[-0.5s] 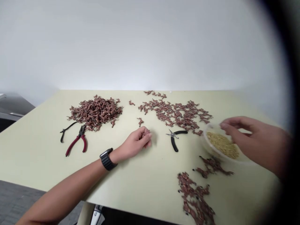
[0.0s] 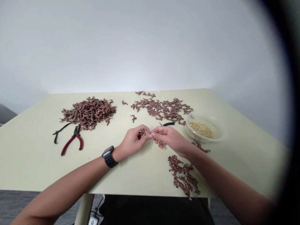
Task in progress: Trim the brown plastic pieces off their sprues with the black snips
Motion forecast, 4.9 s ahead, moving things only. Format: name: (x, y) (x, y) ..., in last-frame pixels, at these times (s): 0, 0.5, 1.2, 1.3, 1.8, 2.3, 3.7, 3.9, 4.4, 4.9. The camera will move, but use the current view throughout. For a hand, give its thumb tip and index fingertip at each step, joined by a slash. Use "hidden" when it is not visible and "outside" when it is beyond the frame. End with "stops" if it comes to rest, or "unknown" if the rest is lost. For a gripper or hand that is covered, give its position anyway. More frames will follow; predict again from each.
small brown plastic piece: (142, 133) (141, 133) (146, 136) (148, 135) (151, 134) stops
left hand: (153, 136)/(150, 134) (156, 138)/(151, 135) (150, 128)/(146, 137) (151, 130)/(147, 137) (157, 136)/(150, 137) (157, 139)/(150, 137) (155, 140)/(151, 139) (156, 140)/(152, 139) (156, 138)/(152, 137) (155, 136)/(153, 140)
right hand: (151, 134)/(153, 139) (154, 140)/(154, 140) (155, 133)/(157, 135) (155, 133)/(157, 135) (156, 136)/(156, 137) (156, 136)/(156, 138) (152, 134)/(154, 137) (153, 135)/(157, 134) (154, 133)/(154, 135) (155, 136)/(153, 132)

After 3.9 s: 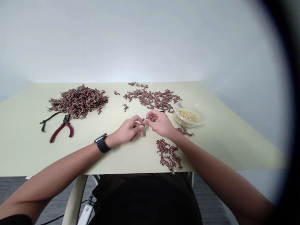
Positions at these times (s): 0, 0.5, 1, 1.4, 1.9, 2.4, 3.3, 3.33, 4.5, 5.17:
left hand: (146, 125)/(142, 125) (145, 123)/(142, 124) (144, 121)/(142, 126) (146, 123)/(147, 124) (143, 121)/(143, 122) (142, 120)/(143, 121) (144, 117)/(144, 120) (144, 116)/(144, 120) (147, 124)/(144, 122) (149, 124)/(143, 123)
right hand: (143, 121)/(147, 120) (144, 120)/(144, 121) (144, 121)/(143, 118) (145, 120)/(145, 118) (179, 103)/(178, 106) (186, 114)/(182, 114) (178, 105)/(179, 108) (176, 104)/(176, 107) (147, 120)/(147, 122) (148, 119)/(147, 121)

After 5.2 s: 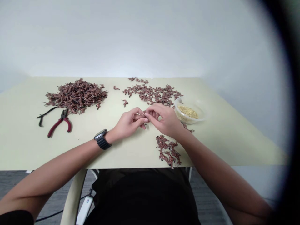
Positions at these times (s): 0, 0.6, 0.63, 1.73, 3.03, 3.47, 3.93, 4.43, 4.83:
small brown plastic piece: (143, 116) (143, 112) (143, 112) (144, 114) (142, 113) (143, 114) (143, 115) (136, 106) (140, 112)
left hand: (148, 120)/(143, 119) (146, 119)/(140, 115) (146, 119)/(140, 115) (145, 119)/(141, 118) (146, 118)/(141, 116) (144, 119)/(141, 117) (147, 120)/(141, 118) (139, 109)/(137, 109) (141, 112)/(141, 113)
right hand: (147, 115)/(147, 117) (144, 112)/(146, 116) (144, 113)/(146, 116) (144, 114)/(151, 120) (146, 113)/(146, 114) (144, 115)/(150, 119) (145, 115)/(146, 117) (152, 114)/(161, 119) (164, 101)/(165, 107)

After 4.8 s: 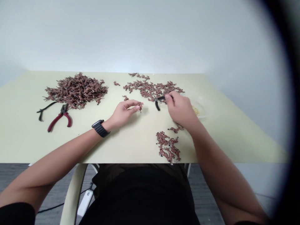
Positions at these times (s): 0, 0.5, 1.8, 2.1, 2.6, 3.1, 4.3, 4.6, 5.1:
black-handled snips: (159, 101) (148, 109) (156, 104) (151, 109) (151, 109) (151, 108) (152, 108) (148, 109) (153, 107)
small brown plastic piece: (140, 108) (143, 112) (138, 105) (137, 104) (138, 104) (137, 100) (138, 101) (136, 100) (138, 107)
left hand: (142, 108)/(142, 109) (146, 111)/(146, 114) (140, 108)/(139, 107) (138, 106)/(136, 105) (140, 107)/(138, 106) (139, 107)/(139, 100) (140, 106)/(139, 101) (138, 107)/(138, 99) (138, 102)/(141, 107)
right hand: (165, 97)/(166, 104) (156, 101)/(156, 106) (153, 106)/(157, 109) (148, 112)/(154, 114) (149, 112)/(156, 115) (151, 106)/(152, 115) (148, 110)/(153, 115) (149, 106)/(149, 115) (150, 111)/(152, 109)

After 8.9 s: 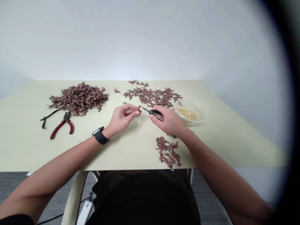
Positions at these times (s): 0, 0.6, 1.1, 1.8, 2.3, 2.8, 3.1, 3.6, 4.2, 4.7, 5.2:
right hand: (150, 116)/(153, 117) (151, 118)/(152, 115) (152, 119)/(152, 115) (150, 117)/(153, 118) (150, 118)/(154, 118) (150, 113)/(155, 119) (150, 117)/(152, 113) (150, 118)/(150, 112) (150, 119)/(150, 113) (149, 118)/(149, 112) (144, 117)/(145, 118)

